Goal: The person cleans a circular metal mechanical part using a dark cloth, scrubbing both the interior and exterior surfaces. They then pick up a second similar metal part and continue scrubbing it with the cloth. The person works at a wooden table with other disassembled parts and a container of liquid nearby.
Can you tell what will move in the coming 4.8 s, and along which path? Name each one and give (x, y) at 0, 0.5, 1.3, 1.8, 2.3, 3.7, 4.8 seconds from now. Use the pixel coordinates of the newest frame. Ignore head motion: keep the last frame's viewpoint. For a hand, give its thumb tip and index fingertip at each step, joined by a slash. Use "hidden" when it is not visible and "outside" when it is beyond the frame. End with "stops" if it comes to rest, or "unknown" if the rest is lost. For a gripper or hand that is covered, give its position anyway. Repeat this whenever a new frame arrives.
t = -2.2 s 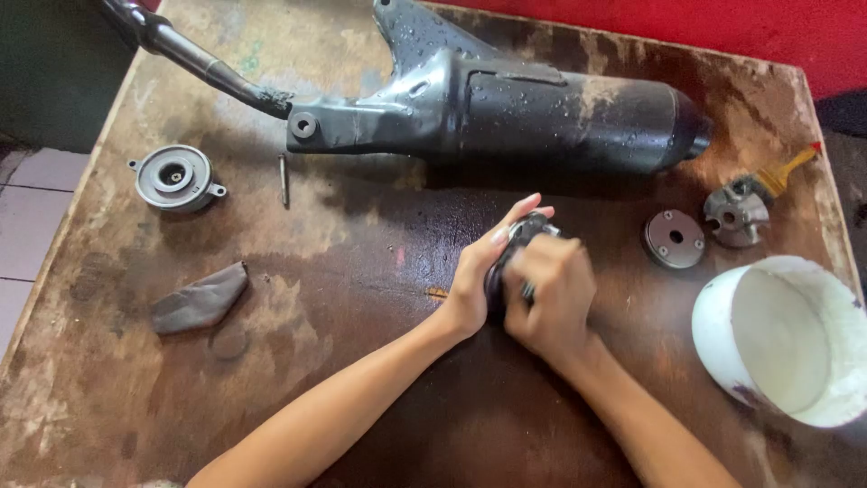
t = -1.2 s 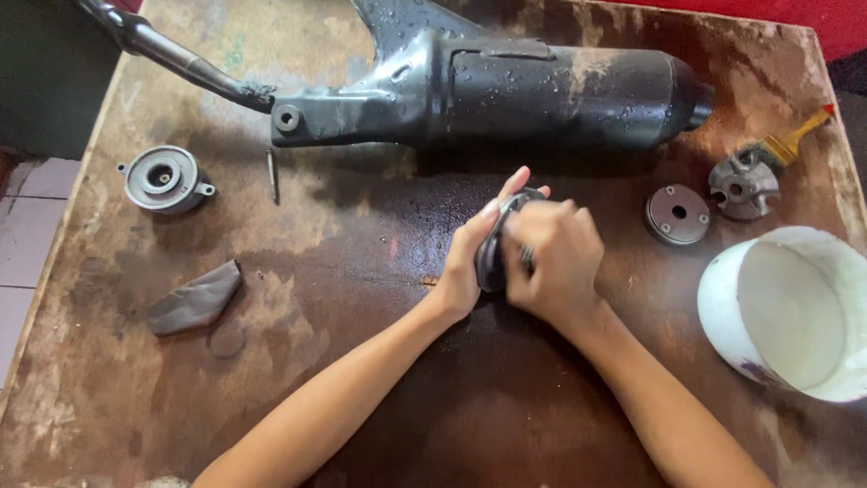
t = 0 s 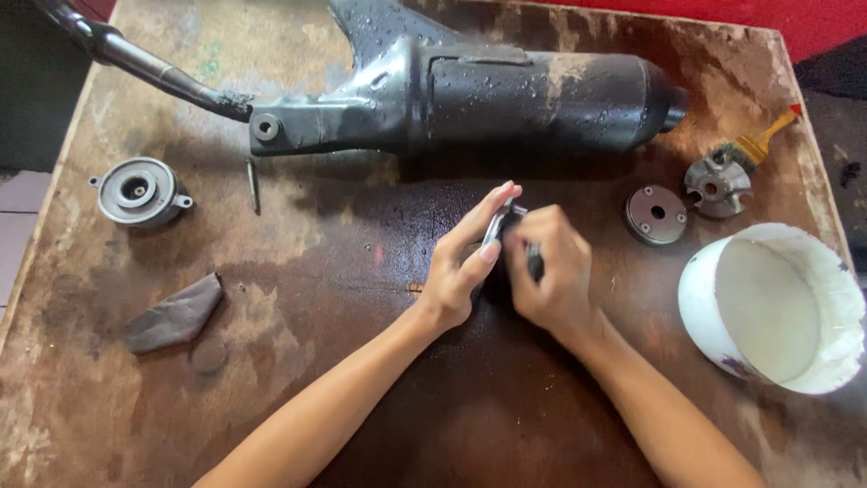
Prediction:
round gray metal cover with port: (496, 239) (466, 234) (455, 224) (451, 221) (457, 224) (479, 241) (445, 219)
dark crumpled scrubbing cloth: (534, 262) (516, 253) (473, 267) (470, 267) (526, 246) (509, 252) (492, 256)
left hand: (494, 250)/(505, 187) (430, 215)/(455, 153) (411, 196)/(444, 152) (406, 197)/(437, 157) (423, 201)/(443, 160) (466, 225)/(480, 171) (414, 208)/(427, 153)
right hand: (507, 236)/(517, 233) (494, 229)/(505, 225) (468, 269)/(470, 258) (468, 266)/(466, 257) (503, 223)/(517, 217) (488, 226)/(499, 219) (475, 244)/(481, 231)

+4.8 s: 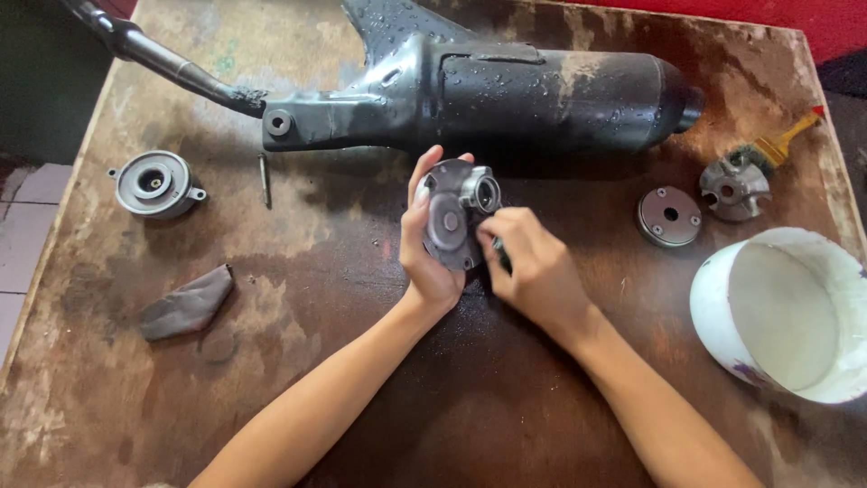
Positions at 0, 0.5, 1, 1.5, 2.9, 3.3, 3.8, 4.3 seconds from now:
round gray metal cover with port: (454, 214) (473, 227) (498, 231) (495, 232) (464, 226) (467, 219) (480, 202) (469, 215)
dark crumpled scrubbing cloth: (500, 252) (492, 265) (533, 252) (528, 261) (513, 240) (480, 269) (529, 252) (535, 228)
left hand: (422, 203)/(437, 148) (451, 216)/(470, 166) (495, 243)/(502, 180) (493, 242)/(499, 178) (431, 193)/(447, 145) (440, 198)/(464, 146) (439, 196)/(457, 153) (421, 190)/(452, 135)
right hand: (483, 240)/(490, 227) (474, 253)/(478, 236) (517, 229)/(518, 219) (504, 238)/(515, 228) (495, 224)/(500, 219) (471, 259)/(470, 253) (497, 241)/(518, 218) (513, 206)/(528, 211)

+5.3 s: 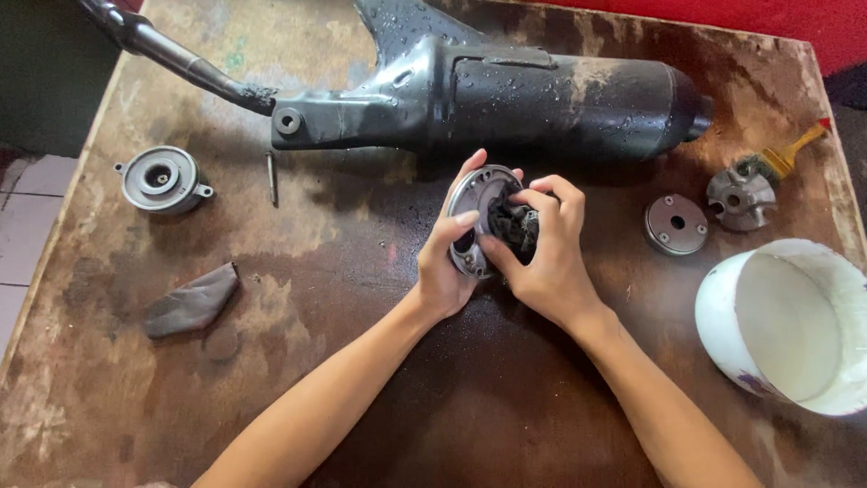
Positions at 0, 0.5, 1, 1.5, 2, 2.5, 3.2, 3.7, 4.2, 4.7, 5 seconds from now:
round gray metal cover with port: (480, 220) (486, 227) (486, 233) (482, 230) (483, 230) (485, 230) (489, 236) (490, 247) (489, 240) (477, 234) (474, 228)
dark crumpled scrubbing cloth: (513, 226) (516, 217) (510, 224) (502, 218) (491, 224) (497, 213) (510, 218) (505, 228) (497, 241) (485, 247) (488, 226)
left hand: (466, 216)/(483, 153) (469, 219)/(490, 157) (477, 245)/(500, 170) (476, 233)/(494, 167) (463, 204)/(500, 164) (458, 199)/(503, 163) (464, 210)/(505, 166) (471, 220)/(504, 172) (473, 218)/(506, 169) (440, 213)/(478, 160) (436, 207)/(476, 152)
right hand: (484, 242)/(519, 196) (516, 216)/(519, 200) (505, 230)/(515, 201) (497, 238)/(504, 215) (490, 249)/(491, 214) (506, 237)/(494, 220) (509, 224)/(521, 204) (511, 224)/(515, 215) (495, 248)/(500, 237) (489, 261)/(491, 251) (503, 243)/(507, 233)

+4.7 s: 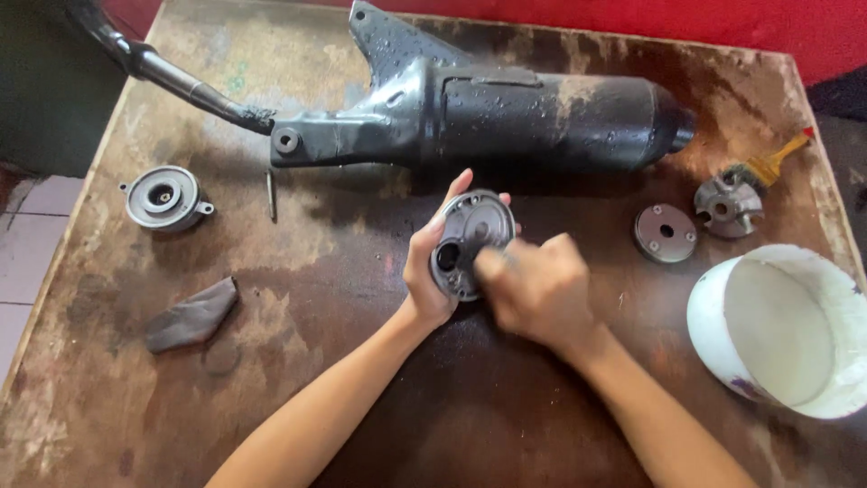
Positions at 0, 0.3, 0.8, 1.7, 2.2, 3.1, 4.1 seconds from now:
dark crumpled scrubbing cloth: (478, 255) (481, 234) (472, 265) (469, 246) (497, 231) (494, 228) (504, 248)
left hand: (434, 222)/(471, 171) (430, 217)/(468, 164) (423, 211)/(460, 160) (444, 220)/(480, 173) (456, 219)/(486, 177) (448, 224)/(484, 176) (467, 218)/(501, 183)
right hand: (483, 268)/(484, 258) (497, 250)/(500, 241) (483, 276)/(481, 268) (482, 257)/(486, 248) (501, 229)/(508, 212) (498, 244)/(504, 224) (492, 244)/(503, 228)

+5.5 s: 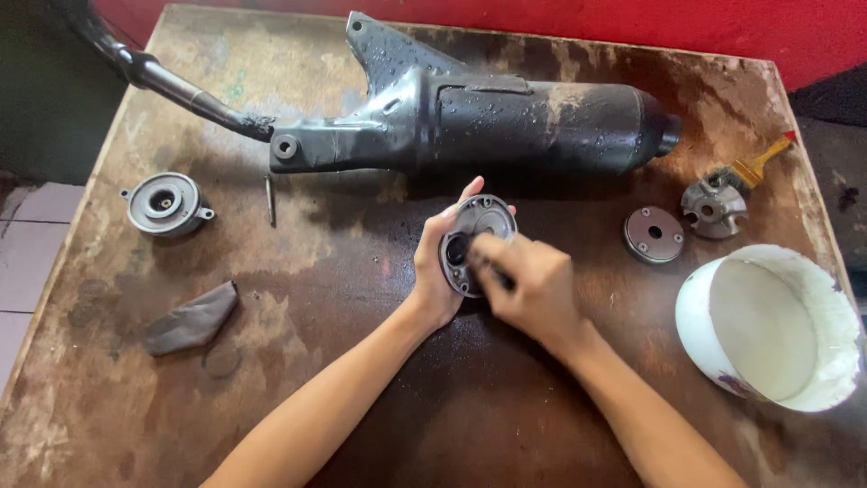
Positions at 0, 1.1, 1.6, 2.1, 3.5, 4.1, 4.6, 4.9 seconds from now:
round gray metal cover with port: (475, 241) (475, 238) (470, 236) (473, 237) (462, 232) stops
dark crumpled scrubbing cloth: (490, 268) (487, 255) (479, 234) (488, 231) (481, 252) (484, 235) stops
left hand: (448, 212)/(483, 179) (453, 210)/(487, 176) (438, 206)/(476, 168) (439, 207)/(484, 171) (425, 206)/(462, 163) (427, 205)/(461, 165) (433, 211)/(471, 172) (432, 210)/(471, 170)
right hand: (477, 263)/(478, 248) (485, 275)/(475, 259) (489, 257)/(486, 246) (496, 252)/(491, 240) (469, 269)/(492, 231) (487, 243)/(498, 227) (488, 248)/(485, 232) (487, 241)/(491, 231)

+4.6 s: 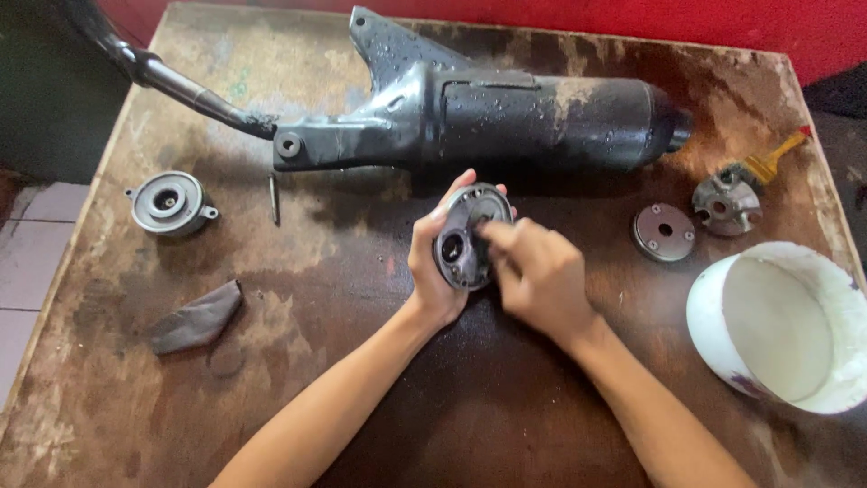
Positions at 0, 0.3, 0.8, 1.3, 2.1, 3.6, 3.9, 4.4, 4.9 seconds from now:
dark crumpled scrubbing cloth: (485, 237) (488, 238) (482, 242) (489, 237) (493, 237) (462, 288) (482, 266) (486, 261) (486, 246)
left hand: (437, 211)/(476, 171) (436, 210)/(475, 169) (434, 210)/(467, 167) (443, 209)/(480, 171) (438, 209)/(472, 173) (429, 215)/(466, 176) (442, 221)/(481, 184) (458, 226)/(491, 189) (451, 221)/(489, 189)
right hand: (492, 249)/(490, 232) (491, 241)/(495, 231) (478, 261)/(495, 230) (504, 246)/(501, 229) (493, 244)/(504, 220) (467, 296)/(465, 275) (492, 274)/(488, 248) (497, 268)/(496, 244) (494, 254)/(493, 229)

